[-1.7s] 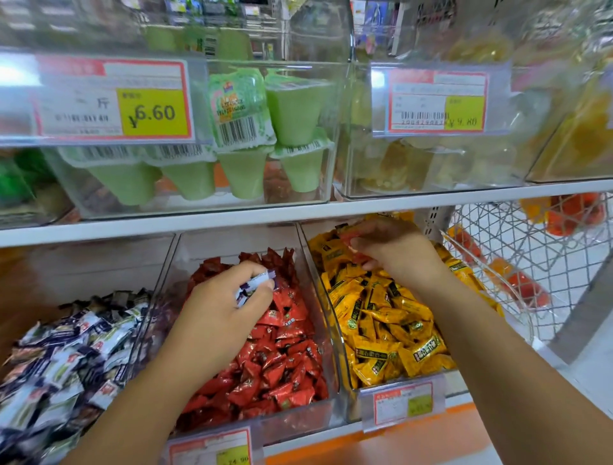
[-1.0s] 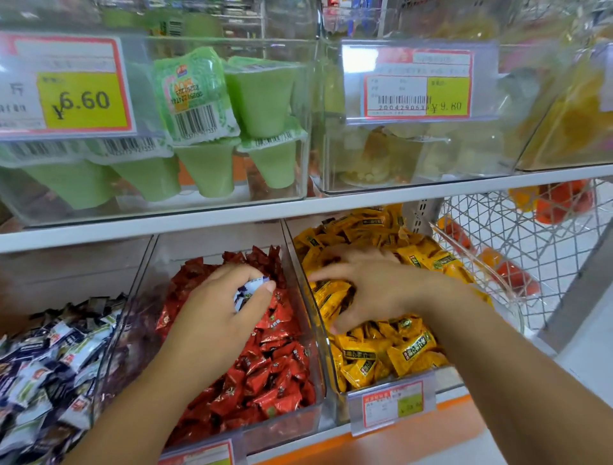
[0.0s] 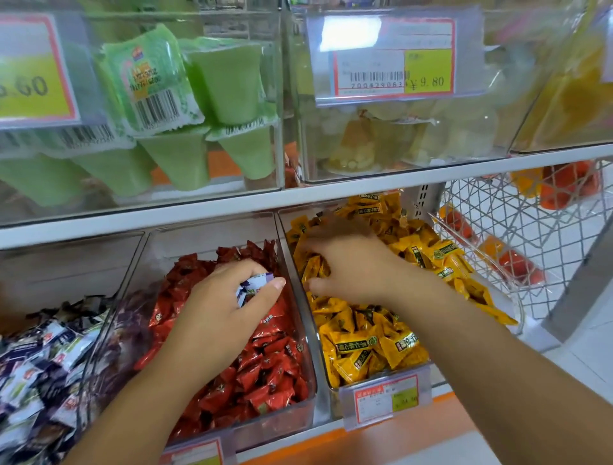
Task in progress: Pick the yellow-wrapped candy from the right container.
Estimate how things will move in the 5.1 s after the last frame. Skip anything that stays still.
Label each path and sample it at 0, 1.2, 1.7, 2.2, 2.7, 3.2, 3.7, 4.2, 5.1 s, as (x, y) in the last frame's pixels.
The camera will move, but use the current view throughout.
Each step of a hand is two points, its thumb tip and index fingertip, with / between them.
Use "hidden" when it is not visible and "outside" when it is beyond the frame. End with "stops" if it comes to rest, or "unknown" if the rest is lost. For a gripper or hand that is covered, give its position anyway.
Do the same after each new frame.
bunch of purple-and-white wrapped candies: (253, 287) (234, 289) (224, 286) (225, 284) (198, 290) (259, 296) (268, 298) (267, 302) (266, 316)
left hand: (279, 278)/(265, 298) (262, 280)/(247, 299) (253, 274)/(240, 292) (254, 270)/(241, 289) (231, 273)/(209, 302) (288, 283)/(306, 268) (296, 288)/(314, 270) (294, 291)/(312, 270) (297, 307)/(316, 278)
right hand: (305, 283)/(294, 245) (311, 263)/(294, 258) (324, 262)/(295, 263) (295, 252)/(292, 257) (281, 235)/(272, 226) (316, 289)/(303, 279) (311, 246)/(289, 232) (314, 241)/(302, 232) (304, 260)/(305, 262)

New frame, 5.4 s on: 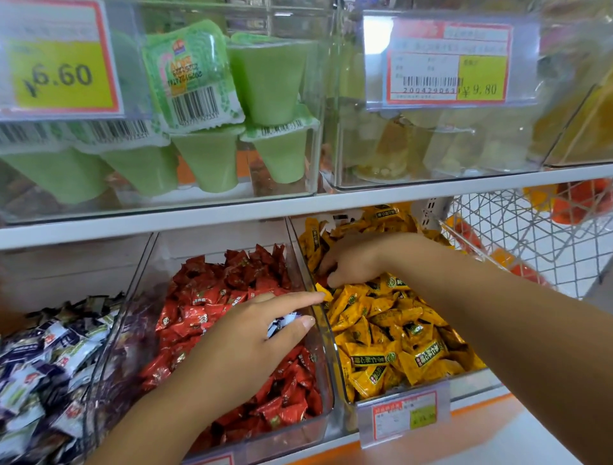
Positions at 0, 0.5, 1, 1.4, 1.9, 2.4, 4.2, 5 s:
right hand: (322, 276)/(317, 269) (325, 242)/(324, 250) (322, 284)/(306, 268) (350, 260)/(334, 254) (318, 275)/(337, 251) (327, 245)/(340, 244) (311, 243)/(303, 238) (315, 262)/(323, 248)

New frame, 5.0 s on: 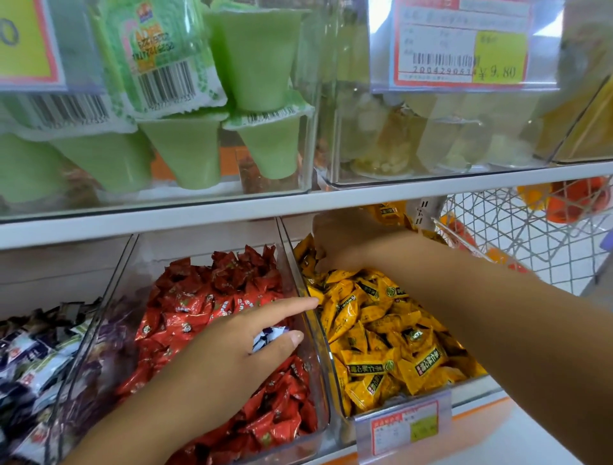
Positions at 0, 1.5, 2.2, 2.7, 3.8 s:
bunch of purple-and-white wrapped candies: (268, 337) (269, 332) (269, 334) (267, 307) (83, 289)
left hand: (307, 329)/(330, 291) (305, 324)/(328, 291) (304, 325)/(326, 289) (294, 293)/(312, 267) (125, 283)/(116, 288)
right hand: (308, 264)/(316, 248) (349, 221)/(359, 213) (337, 228)/(335, 228) (333, 221)/(338, 212) (239, 281)/(227, 277)

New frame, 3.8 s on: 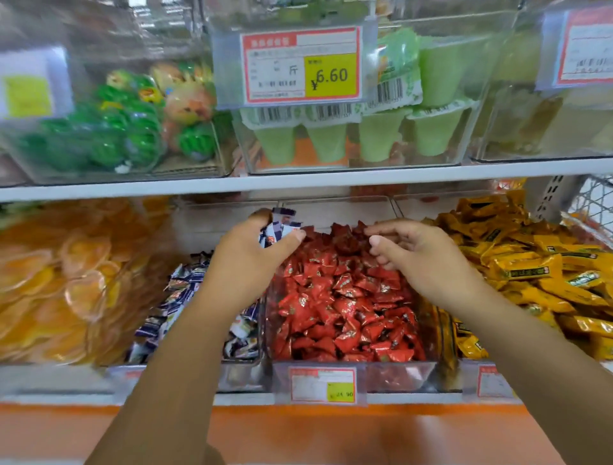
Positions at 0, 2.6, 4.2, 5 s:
left hand: (302, 226)/(295, 230) (472, 271)/(459, 215) (458, 271)/(439, 224) (460, 269)/(435, 223)
right hand: (371, 239)/(365, 234) (478, 227)/(482, 213) (526, 247)/(511, 222) (512, 217)/(517, 204)

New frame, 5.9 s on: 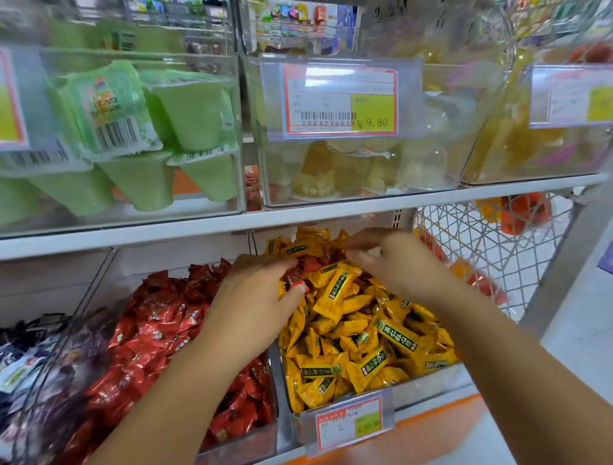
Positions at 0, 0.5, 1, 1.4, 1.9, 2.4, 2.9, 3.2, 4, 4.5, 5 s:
red-wrapped candy: (296, 284) (299, 280) (285, 260) (210, 272) hidden hidden hidden hidden hidden hidden hidden
red-wrapped candy: (312, 264) (312, 264) (346, 255) (333, 256) hidden hidden hidden hidden hidden hidden hidden
red-wrapped candy: hidden hidden hidden hidden hidden (350, 271) (357, 271) (353, 239) hidden hidden hidden
left hand: (307, 280)/(300, 250) (306, 282)/(317, 230) (292, 265)/(300, 239) (220, 277)/(230, 257) (192, 293)/(201, 253) (290, 303)/(292, 265) (297, 303)/(301, 266) (303, 310)/(293, 258) (293, 380)/(300, 301) (302, 365)/(295, 274) (318, 313)/(313, 253)
right hand: (349, 247)/(339, 239) (344, 266)/(327, 242) (352, 258)/(323, 246) (336, 255)/(308, 242) (317, 235)/(297, 221) (345, 249)/(334, 245) (357, 275)/(343, 261) (351, 237)/(339, 222) (393, 253)/(374, 255) (366, 280)/(347, 263) (361, 254)/(356, 249)

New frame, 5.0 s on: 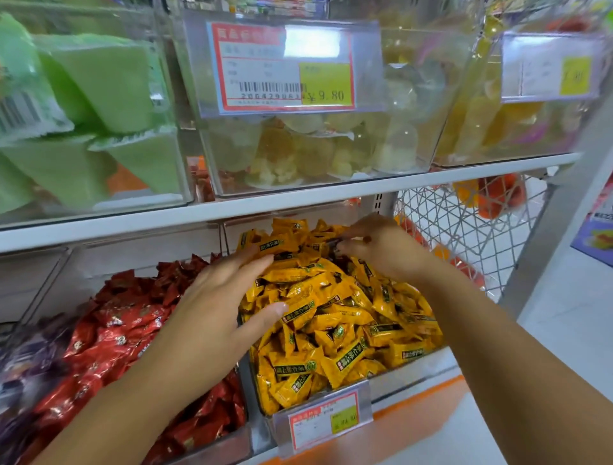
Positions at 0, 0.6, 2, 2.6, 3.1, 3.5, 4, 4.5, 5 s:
purple-and-white wrapped candy: (334, 247) (276, 244) (268, 259) hidden hidden hidden hidden hidden hidden
white-and-purple wrapped candy: hidden hidden (328, 248) (268, 265) (265, 264) (264, 266) (196, 275) (84, 293) (231, 289)
red-wrapped candy: hidden hidden hidden hidden hidden (358, 230) (330, 233) hidden hidden
left hand: (285, 310)/(282, 246) (285, 251)/(290, 249) (314, 261)/(305, 239) (287, 256)/(293, 270) (286, 254)/(291, 267) (280, 254)/(293, 255) (216, 261)/(231, 264) (124, 264)/(126, 294) (253, 275)/(273, 269)
right hand: (338, 244)/(332, 239) (341, 226)/(331, 230) (332, 239)/(327, 238) (338, 270)/(334, 239) (341, 253)/(341, 224) (346, 247)/(344, 202) (310, 242)/(311, 242) (200, 253)/(192, 238) (264, 288)/(269, 263)

